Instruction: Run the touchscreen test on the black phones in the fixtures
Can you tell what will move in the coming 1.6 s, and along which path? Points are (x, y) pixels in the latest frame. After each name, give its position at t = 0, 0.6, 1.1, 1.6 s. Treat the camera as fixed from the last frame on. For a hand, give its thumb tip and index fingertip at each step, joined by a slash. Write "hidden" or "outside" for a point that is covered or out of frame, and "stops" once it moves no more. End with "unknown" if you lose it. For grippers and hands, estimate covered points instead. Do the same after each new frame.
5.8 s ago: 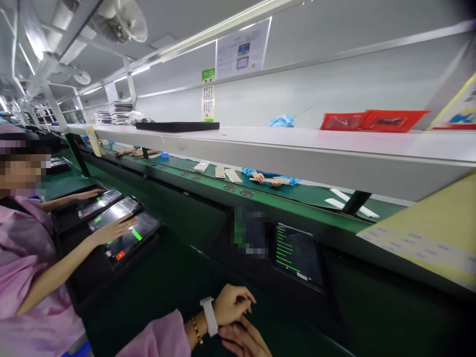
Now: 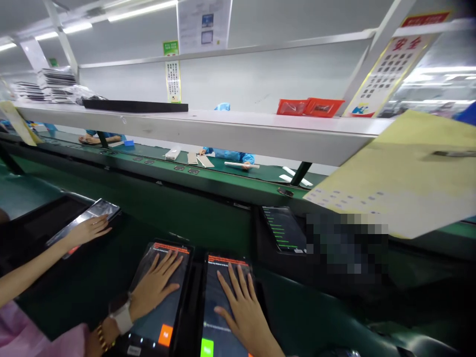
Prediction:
left hand: (178, 283)/(183, 257) (182, 283)/(186, 257) (177, 284)/(181, 257) (125, 312)/(121, 279)
right hand: (215, 306)/(218, 273) (214, 305)/(217, 272) (217, 311)/(218, 280) (223, 349)/(215, 335)

